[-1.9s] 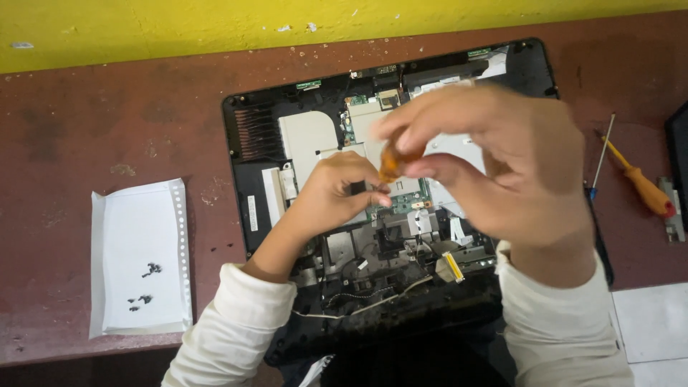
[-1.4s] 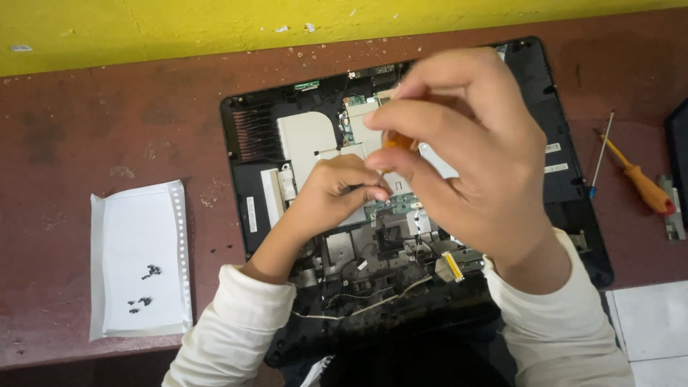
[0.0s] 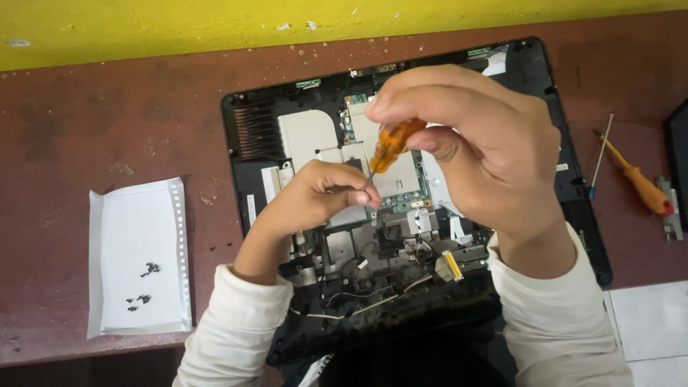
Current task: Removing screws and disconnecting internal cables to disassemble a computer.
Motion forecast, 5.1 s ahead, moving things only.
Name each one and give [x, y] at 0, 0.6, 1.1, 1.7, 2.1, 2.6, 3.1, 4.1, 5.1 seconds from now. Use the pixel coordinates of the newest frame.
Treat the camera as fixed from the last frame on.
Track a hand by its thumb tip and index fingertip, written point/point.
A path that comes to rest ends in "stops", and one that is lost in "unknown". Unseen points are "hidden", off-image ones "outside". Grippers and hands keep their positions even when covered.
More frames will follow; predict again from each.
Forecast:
amber-handled screwdriver: [384, 155] [379, 155] [364, 184] [373, 163] [379, 173] [365, 176] [385, 164] [372, 167] [377, 175]
left hand: [367, 198]/[375, 200] [362, 197]/[371, 201] [358, 206]/[367, 199] [362, 197]/[353, 190] [363, 195]/[376, 194] [357, 203]/[356, 197] [366, 193]/[372, 192] [363, 198]/[376, 195] [365, 199]/[363, 194]
right hand: [394, 132]/[383, 118] [387, 130]/[378, 120] [389, 191]/[375, 191] [352, 190]/[373, 129] [408, 195]/[372, 164] [336, 223]/[336, 147] [379, 180]/[369, 120] [351, 199]/[356, 138] [371, 199]/[365, 129]

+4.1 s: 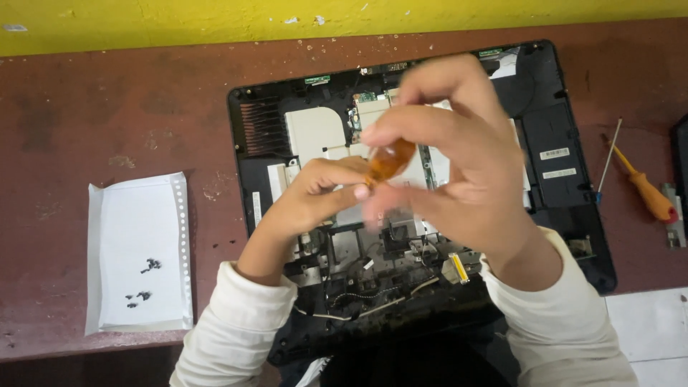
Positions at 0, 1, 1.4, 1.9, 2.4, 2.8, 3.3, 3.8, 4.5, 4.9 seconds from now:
amber-handled screwdriver: [383, 167] [387, 174] [375, 161] [379, 154] [371, 181] [393, 158] [393, 154] [434, 102] [421, 102] [426, 93]
left hand: [370, 197]/[383, 195] [371, 198]/[369, 194] [372, 197]/[362, 188] [365, 187]/[372, 177] [373, 201]/[369, 194] [376, 194]/[370, 184] [359, 172]/[368, 163] [368, 187]/[352, 161] [362, 196]/[350, 185] [361, 197]/[350, 184]
right hand: [364, 200]/[371, 137] [385, 200]/[382, 127] [353, 176]/[367, 112] [391, 152]/[381, 102] [394, 193]/[379, 178] [369, 169]/[376, 133] [370, 160]/[369, 127] [422, 82]/[471, 37] [421, 93]/[469, 39] [430, 71]/[472, 23]

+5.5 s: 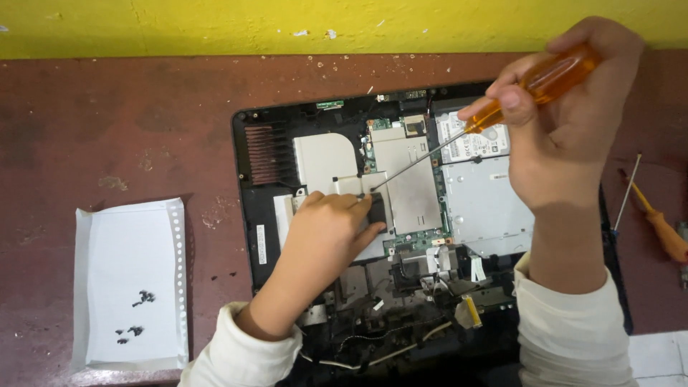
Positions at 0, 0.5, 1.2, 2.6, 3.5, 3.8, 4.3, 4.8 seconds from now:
amber-handled screwdriver: [482, 120] [441, 168] [414, 162] [452, 167] [449, 188] [455, 191] [450, 198] [446, 198]
left hand: [377, 227]/[369, 198] [378, 225]/[370, 197] [377, 196]/[389, 185] [417, 180]/[444, 161] [440, 214]/[426, 176] [433, 204]/[435, 177] [442, 218]/[431, 182] [423, 214]/[433, 170]
right hand: [503, 89]/[557, 52] [440, 165]/[460, 127] [416, 182]/[412, 139] [455, 160]/[492, 103] [433, 192]/[476, 144] [471, 217]/[481, 127] [434, 213]/[471, 145] [443, 215]/[474, 158]

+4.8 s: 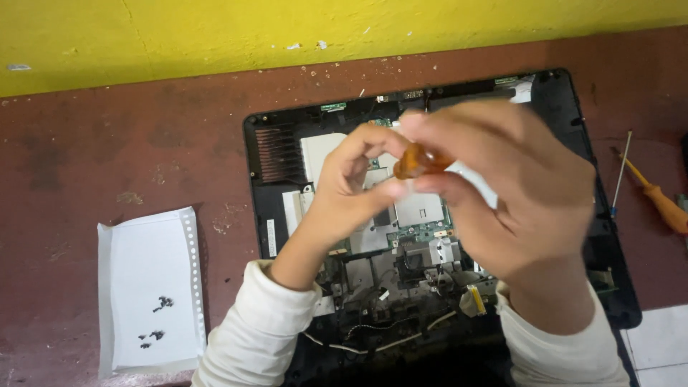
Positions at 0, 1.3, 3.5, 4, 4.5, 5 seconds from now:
amber-handled screwdriver: [411, 163] [413, 168] hidden hidden [314, 304] [188, 350]
silver metal shield plate: [373, 178] [373, 178] [542, 386] [524, 365] stops
right hand: [405, 173]/[420, 117] [398, 179]/[406, 131] outside outside outside [630, 287]/[631, 273]

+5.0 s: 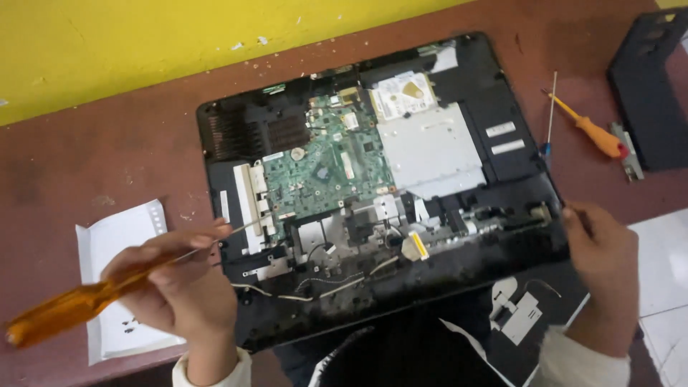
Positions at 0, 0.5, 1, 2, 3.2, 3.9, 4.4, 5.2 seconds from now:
amber-handled screwdriver: [113, 290] [384, 151] [413, 100] [420, 159] [424, 142] [430, 148] [428, 117] [443, 116]
green RAM module: [344, 166] [344, 166] [344, 166] [344, 166] [344, 166] [344, 166] [344, 166] [320, 140]
left hand: [160, 269]/[147, 253] [375, 199]/[373, 171] [344, 183]/[323, 134] [336, 174]/[321, 131] [340, 183]/[322, 127] [343, 175]/[326, 132] [329, 157]/[310, 112] [314, 136]/[292, 98]
right hand: [569, 218]/[570, 206] [360, 173]/[334, 149] [431, 100]/[416, 82] [406, 167]/[409, 152] [407, 147]/[409, 133] [419, 151]/[414, 140] [426, 115]/[416, 107] [445, 122]/[443, 98]

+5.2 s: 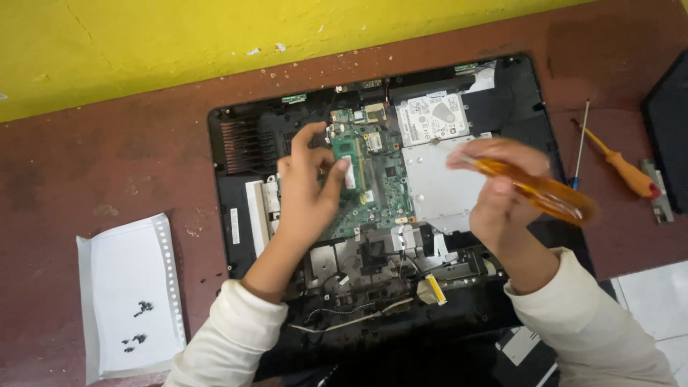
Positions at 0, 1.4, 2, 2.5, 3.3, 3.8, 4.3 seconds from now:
amber-handled screwdriver: [497, 172] outside outside [621, 240] [586, 197] [468, 112] [460, 116]
green RAM module: [346, 166] outside outside stops
left hand: [342, 165]/[322, 126] [313, 186]/[316, 161] [313, 191]/[320, 179] [326, 191]/[331, 165] [347, 210]/[364, 200] stops
right hand: [500, 182]/[497, 150] outside outside [599, 233]/[617, 220] [584, 201]/[618, 179] [477, 86]/[529, 48] [463, 92]/[516, 61]

